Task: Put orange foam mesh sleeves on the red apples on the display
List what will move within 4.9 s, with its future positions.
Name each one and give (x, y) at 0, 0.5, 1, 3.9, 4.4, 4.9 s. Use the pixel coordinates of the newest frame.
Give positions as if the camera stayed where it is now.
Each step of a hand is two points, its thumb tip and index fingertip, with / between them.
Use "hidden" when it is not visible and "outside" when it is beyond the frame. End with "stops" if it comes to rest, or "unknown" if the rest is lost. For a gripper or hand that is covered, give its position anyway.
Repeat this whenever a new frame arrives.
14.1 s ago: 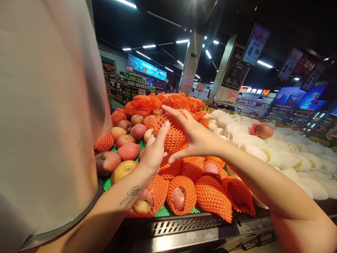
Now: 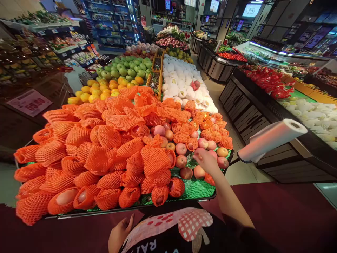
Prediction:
orange foam mesh sleeve: hidden (195, 149) (187, 194) hidden (214, 186) (215, 194)
red apple: (200, 172) (200, 172) (200, 172) (205, 185) (210, 187) (214, 189)
right hand: (195, 158)/(194, 158) (192, 155)/(196, 157) (193, 203)/(190, 189) unknown

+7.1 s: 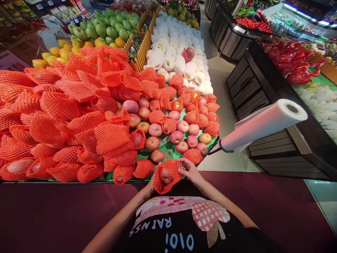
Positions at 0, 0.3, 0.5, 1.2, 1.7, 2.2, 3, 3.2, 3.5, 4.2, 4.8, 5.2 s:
orange foam mesh sleeve: (167, 176) (167, 173) (168, 171) (177, 166) (177, 167) (175, 155) (173, 150) (170, 151) stops
red apple: (167, 176) (165, 173) (167, 171) (177, 166) (177, 167) (175, 155) (173, 150) (170, 151) stops
orange foam mesh sleeve: (168, 97) (168, 97) (168, 97) (168, 97) (168, 97) (168, 97) (168, 97) (168, 97) (168, 97) (179, 161) (177, 177) (180, 158)
right hand: (176, 171)/(177, 163) (175, 177)/(174, 159) (177, 172)/(177, 155) (176, 172)/(182, 157) (173, 173)/(180, 160) (175, 170)/(180, 154) (177, 170)/(178, 159) (176, 168)/(176, 159) (177, 167)/(176, 158) (183, 164)/(181, 162) (175, 176)/(182, 171) (181, 165)/(188, 157)

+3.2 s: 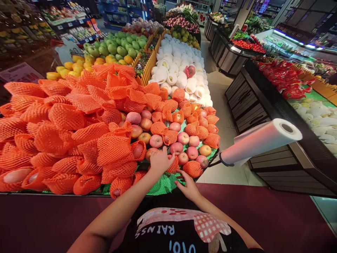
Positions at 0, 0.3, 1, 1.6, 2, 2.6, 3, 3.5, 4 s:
red apple: (156, 169) (156, 169) (156, 169) (156, 169) (156, 171) (159, 180) (169, 179) (169, 182) (170, 184)
orange foam mesh sleeve: (169, 110) (169, 110) (179, 174) (176, 192) (180, 171) (183, 167) (186, 167) (185, 170) (175, 216)
left hand: (173, 151)/(165, 149) (175, 122)/(173, 117) (173, 181)/(176, 178) (171, 186)/(172, 181) (157, 174)/(153, 163) (161, 185)/(154, 174) (169, 187)/(169, 169) (169, 190)/(168, 175) (177, 196)/(179, 197)
right hand: (175, 181)/(175, 171) (176, 180)/(176, 170) (183, 177)/(180, 174) (175, 190)/(181, 185) (181, 179)/(188, 170) (187, 172)/(194, 165) (192, 171)/(196, 164) (192, 173)/(199, 164) (179, 199)/(181, 183)

